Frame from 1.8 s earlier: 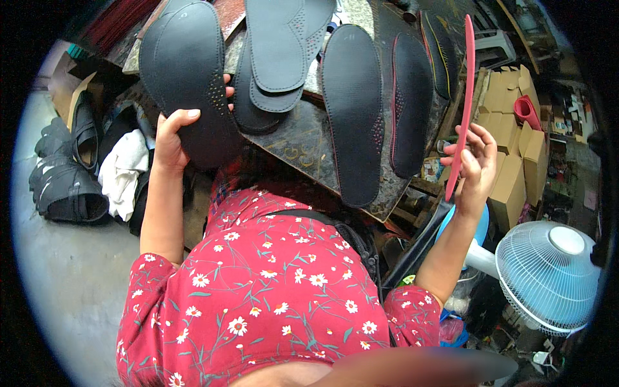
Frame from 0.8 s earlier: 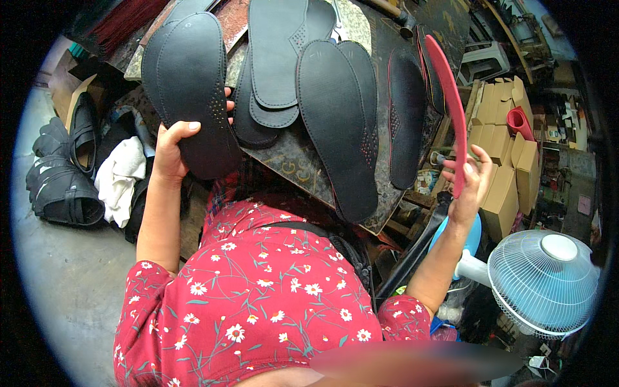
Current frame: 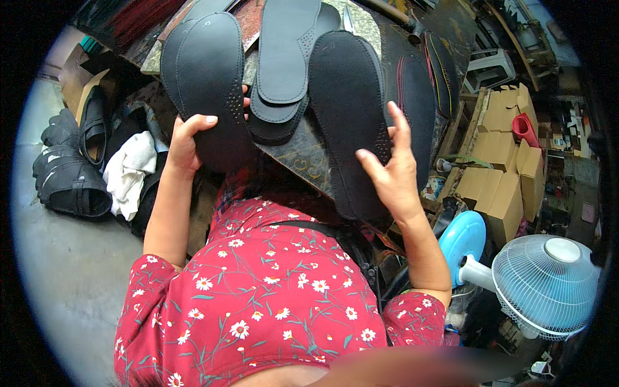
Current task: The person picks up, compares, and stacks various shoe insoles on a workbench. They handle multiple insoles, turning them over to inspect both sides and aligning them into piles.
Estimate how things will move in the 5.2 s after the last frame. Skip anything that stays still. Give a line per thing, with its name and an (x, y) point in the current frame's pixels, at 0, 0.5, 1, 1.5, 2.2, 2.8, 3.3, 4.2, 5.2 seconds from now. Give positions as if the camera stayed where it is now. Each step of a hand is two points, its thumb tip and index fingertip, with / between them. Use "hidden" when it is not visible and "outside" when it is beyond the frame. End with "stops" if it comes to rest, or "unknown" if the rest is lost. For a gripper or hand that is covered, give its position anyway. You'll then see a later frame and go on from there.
stack of black insoles with yellow and green edges: (210, 89) (210, 88) (210, 89) (217, 89) (318, 108) (347, 126) (350, 126) (356, 134) (340, 125)
black insole with red underside: (348, 121) (419, 122) (416, 90) stops
black insole with red perforations: (377, 97) (404, 127) (406, 96) hidden hidden hidden hidden hidden hidden
left hand: (212, 118)/(232, 84) (210, 121)/(232, 86) (213, 121)/(234, 86) (219, 121)/(239, 88) (318, 150)/(334, 124) (342, 141)/(350, 124) (339, 141)/(347, 123) (329, 145)/(337, 127) (316, 125)/(338, 113)
right hand: (365, 152)/(395, 103) (407, 136)/(433, 112) (414, 120)/(435, 87) (389, 120)/(405, 80) (346, 132)/(359, 130) (383, 153)/(385, 147) (384, 156)/(386, 150) (412, 154)/(412, 145) (390, 159)/(390, 151)

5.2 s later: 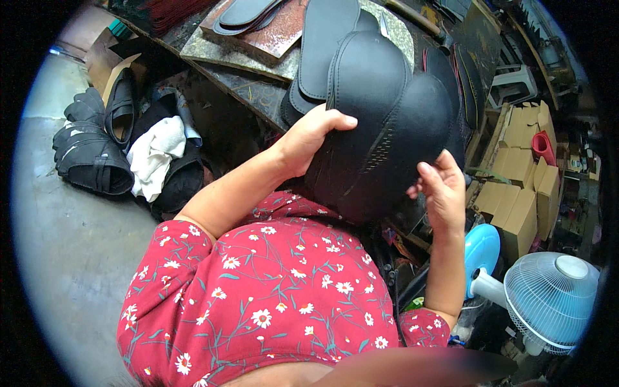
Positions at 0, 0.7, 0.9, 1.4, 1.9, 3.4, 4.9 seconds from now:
stack of black insoles with yellow and green edges: (375, 126) (384, 130) (398, 138) (379, 124) (393, 135) (382, 137) (381, 127)
left hand: (355, 123)/(374, 114) (376, 148)/(384, 120) (382, 142)/(392, 132) (353, 130)/(363, 110) (374, 133)/(386, 129) (371, 144)/(378, 123) (358, 138)/(366, 109)
right hand: (419, 163)/(420, 155) (455, 168)/(458, 145) (426, 166)/(442, 136) (462, 158)/(455, 152) (420, 169)/(435, 142) (440, 188)/(455, 202) (418, 163)/(423, 182)

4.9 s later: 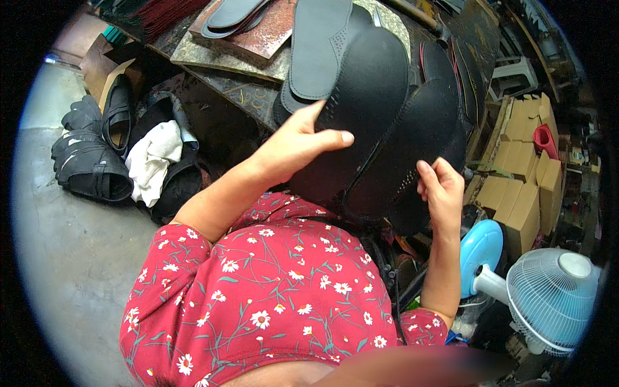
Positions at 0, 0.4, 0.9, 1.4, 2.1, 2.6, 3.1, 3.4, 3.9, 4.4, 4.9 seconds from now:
stack of black insoles with yellow and green edges: (377, 126) (413, 136) (388, 156) (392, 151) (387, 146) (397, 142) (389, 124) (389, 124) (393, 146) (399, 157) (398, 140)
black insoles with green edges: hidden hidden (428, 174) (435, 173) (452, 176) (446, 160) (433, 143) (434, 141) (443, 147) (446, 143) (442, 146)
left hand: (353, 139)/(361, 108) (401, 176)/(403, 129) (369, 169)/(382, 122) (388, 174)/(405, 122) (372, 158)/(398, 114) (379, 151)/(407, 98) (433, 185)/(411, 110) (432, 188)/(416, 115) (379, 157)/(394, 102) (393, 153)/(404, 105) (380, 159)/(388, 113)
right hand: (417, 161)/(423, 181) (410, 172)/(411, 182) (436, 194)/(439, 192) (426, 190)/(444, 170) (444, 190)/(458, 173) (440, 190)/(459, 173) (414, 189)/(438, 161) (415, 189)/(441, 163) (442, 168)/(466, 153) (400, 183)/(412, 155) (433, 184)/(458, 166)

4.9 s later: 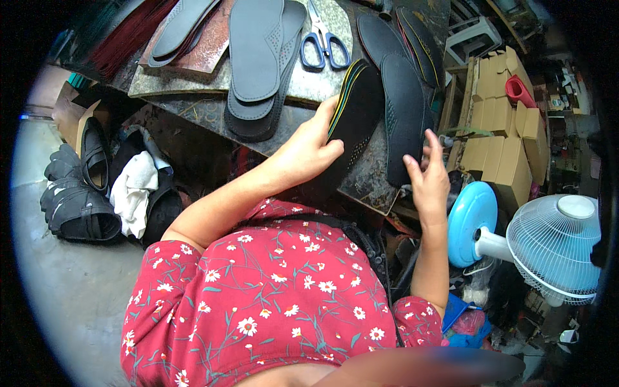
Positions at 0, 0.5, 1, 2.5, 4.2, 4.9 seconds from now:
stack of black insoles with yellow and green edges: (356, 121) (362, 118) (367, 103) (335, 88) stops
black insoles with green edges: (404, 116) (410, 118) (378, 93) (342, 84) stops
stack of black insoles with yellow edges: (251, 129) (251, 129) (251, 129) (271, 72) (258, 109) (186, 123)
black insole with red perforations: hidden hidden hidden (275, 76) (277, 101) (275, 79)
black insole with red perforations: hidden hidden hidden hidden (214, 77) (185, 109)
left hand: (342, 143)/(341, 97) (351, 140)/(346, 86) (366, 128)/(356, 85) (263, 98)/(242, 69) (259, 104)/(295, 99) (206, 140)/(201, 108)
right hand: (406, 157)/(428, 134) (417, 167)/(443, 125) (386, 166)/(410, 119) (302, 100)/(304, 83) (321, 117)/(324, 104) (299, 90)/(312, 78)

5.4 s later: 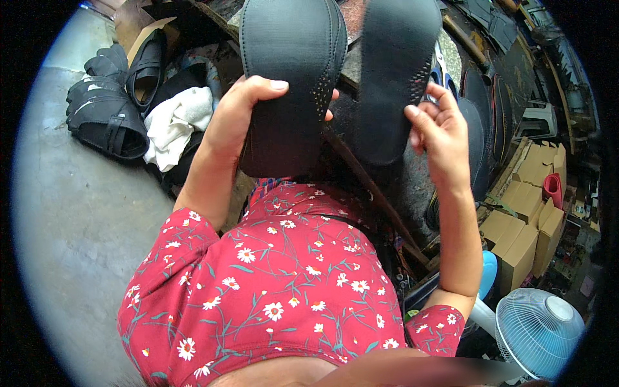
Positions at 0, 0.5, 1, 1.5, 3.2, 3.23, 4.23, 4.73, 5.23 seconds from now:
stack of black insoles with yellow edges: (288, 85) (333, 92) (306, 81) (313, 79) (386, 114) (386, 114) (447, 152) (446, 158) (440, 153)
black insole with red perforations: (392, 76) (398, 60) hidden hidden hidden hidden hidden hidden hidden
black insole with red perforations: (395, 77) (375, 104) stops
dark gray insole with yellow underside: (288, 82) (340, 86) (387, 93) hidden hidden hidden (388, 66) (369, 67) (344, 79)
left hand: (287, 85)/(320, 74) (339, 101)/(350, 83) (301, 83)/(317, 73) (304, 76)/(335, 72) (363, 113)/(376, 95) (363, 113)/(376, 96) (387, 149)/(403, 108) (364, 119)/(357, 78) (345, 79)/(327, 42)
right hand: (408, 108)/(417, 86) (369, 133)/(379, 120) (404, 112)/(415, 120) (411, 107)/(416, 125) (409, 142)/(409, 126) (409, 142)/(409, 126) (462, 163)/(466, 148) (467, 167)/(464, 147) (463, 163)/(460, 142)

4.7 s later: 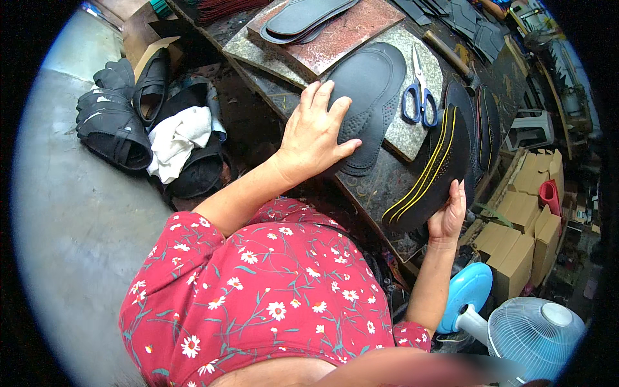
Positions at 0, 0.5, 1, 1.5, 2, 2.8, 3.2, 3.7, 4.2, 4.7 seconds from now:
small bunch of gray insoles: (309, 14) (309, 14) (309, 14) (309, 14) (309, 14) (309, 14) (309, 14) outside outside (315, 3)
stack of black insoles with yellow edges: (435, 172) (430, 168) (426, 168) (427, 166) (424, 165) (391, 116) (445, 116) (425, 122) (418, 118) (418, 118)
dark gray insole with yellow underside: (358, 89) (335, 102) (356, 88) (359, 87) (360, 98) (337, 105) stops
stack of gray insoles with red edges: (292, 35) (292, 35) (292, 35) (292, 35) (292, 35) (292, 35) (292, 35) (326, 8) (322, 21) (319, 38)
left hand: (354, 139)/(347, 99) (335, 101)/(319, 66) (352, 120)/(347, 75) (357, 119)/(358, 78) (352, 122)/(343, 83) (345, 125)/(338, 92) (341, 98)/(336, 68) (320, 13)/outside outside (325, 2)/outside
right hand: (456, 180)/(453, 161) (451, 177)/(448, 156) (450, 174)/(446, 154) (448, 174)/(445, 154) (444, 175)/(443, 155) (411, 164)/(415, 154) (452, 148)/(467, 139) (432, 150)/(449, 127) (435, 127)/(442, 102) (347, 3)/(375, 4)

